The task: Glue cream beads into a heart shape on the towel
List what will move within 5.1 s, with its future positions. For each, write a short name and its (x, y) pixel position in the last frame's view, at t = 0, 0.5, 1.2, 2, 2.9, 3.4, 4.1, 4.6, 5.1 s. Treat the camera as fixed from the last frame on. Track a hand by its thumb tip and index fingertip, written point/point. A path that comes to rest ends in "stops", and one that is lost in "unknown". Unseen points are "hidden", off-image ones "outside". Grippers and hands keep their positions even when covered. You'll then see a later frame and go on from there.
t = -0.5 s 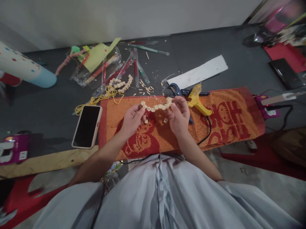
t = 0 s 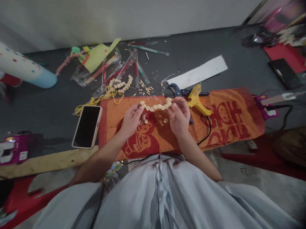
left hand: (147, 105)/(143, 113) (144, 106)/(142, 114) (145, 106)/(142, 113) (146, 105)/(142, 112) (146, 108)/(149, 106) (147, 110)/(149, 107) (152, 113)/(149, 110) (150, 110)/(147, 108) (148, 108)/(145, 106)
right hand: (173, 104)/(176, 101) (172, 106)/(176, 101) (171, 105)/(175, 101) (169, 106)/(172, 100) (173, 110)/(179, 104) (174, 111)/(178, 106) (176, 108)/(177, 105) (180, 102)/(182, 99) (182, 116)/(180, 116)

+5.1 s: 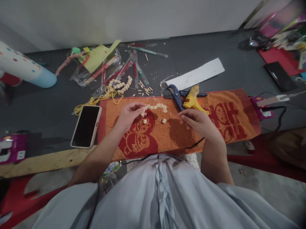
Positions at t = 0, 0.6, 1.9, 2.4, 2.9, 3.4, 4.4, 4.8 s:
curved cream bead chain: (154, 107) (155, 107) (153, 101) (151, 97) stops
left hand: (147, 108)/(144, 106) (146, 108)/(145, 106) (143, 106)/(140, 103) (139, 106)/(137, 103) (140, 107)/(139, 103) (140, 106)/(138, 103) (139, 105)/(137, 102) (141, 106)/(139, 104)
right hand: (180, 116)/(178, 117) (182, 108)/(176, 104) (166, 111)/(168, 100) (157, 99)/(161, 104) (156, 97)/(160, 104) (153, 103)/(157, 106) (152, 99)/(155, 101) (153, 98)/(157, 102)

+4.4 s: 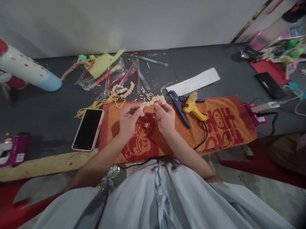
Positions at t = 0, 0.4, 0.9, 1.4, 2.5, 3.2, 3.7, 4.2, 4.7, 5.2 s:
curved cream bead chain: (153, 101) (153, 101) (151, 99) (148, 98) (154, 104) (153, 104) (154, 104) (156, 105) stops
left hand: (142, 109)/(139, 106) (144, 110)/(142, 108) (141, 108)/(138, 106) (138, 106)/(136, 104) (143, 109)/(142, 105) (143, 109)/(139, 106) (143, 109)/(140, 106) (147, 115)/(145, 107) stops
right hand: (155, 103)/(156, 105) (156, 103)/(159, 106) (157, 105)/(159, 108) (222, 97)/(224, 100) (164, 102)/(163, 101) (164, 105)/(163, 102) (164, 104)/(164, 102) (164, 113)/(164, 103) (167, 112)/(166, 102) (168, 111)/(166, 103)

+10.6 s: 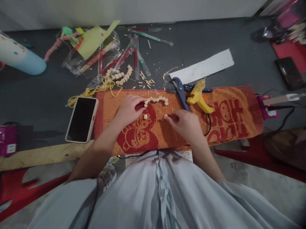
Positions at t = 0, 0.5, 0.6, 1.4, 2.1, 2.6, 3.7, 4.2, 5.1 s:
small cream bead cluster: (165, 116) (162, 116) (161, 116) (150, 111) (147, 110) stops
right hand: (165, 118)/(172, 121) (165, 118)/(159, 116) (164, 117)/(159, 115) (152, 112)/(147, 111) (148, 113)/(149, 109) (147, 113)/(150, 108) (148, 112)/(152, 111) (149, 112)/(151, 111) (148, 114)/(151, 115)

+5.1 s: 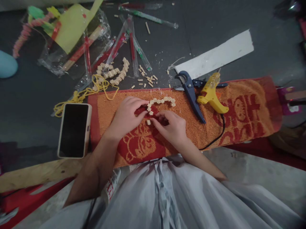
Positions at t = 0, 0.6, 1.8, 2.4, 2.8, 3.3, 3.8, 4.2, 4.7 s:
small cream bead cluster: (151, 113) (151, 113) (152, 112) (158, 116) (158, 118) (152, 116) (154, 112) (155, 109) (150, 105)
yellow hot glue gun: (210, 95) (210, 95) (210, 95) (210, 95) (210, 95) (208, 94) (215, 90) (231, 102) (205, 114)
left hand: (146, 110)/(149, 104) (147, 110)/(150, 104) (147, 110)/(150, 104) (153, 116)/(153, 111) (155, 121)/(156, 119) (149, 118)/(151, 117) (152, 116)/(151, 112) (153, 115)/(151, 108) (148, 109)/(146, 102)
right hand: (152, 119)/(155, 120) (152, 115)/(152, 114) (152, 115)/(152, 114) (157, 120)/(156, 116) (158, 123)/(155, 117) (208, 103)/(219, 94) (214, 102)/(218, 90) (218, 116)/(214, 124) (198, 129)/(194, 133)

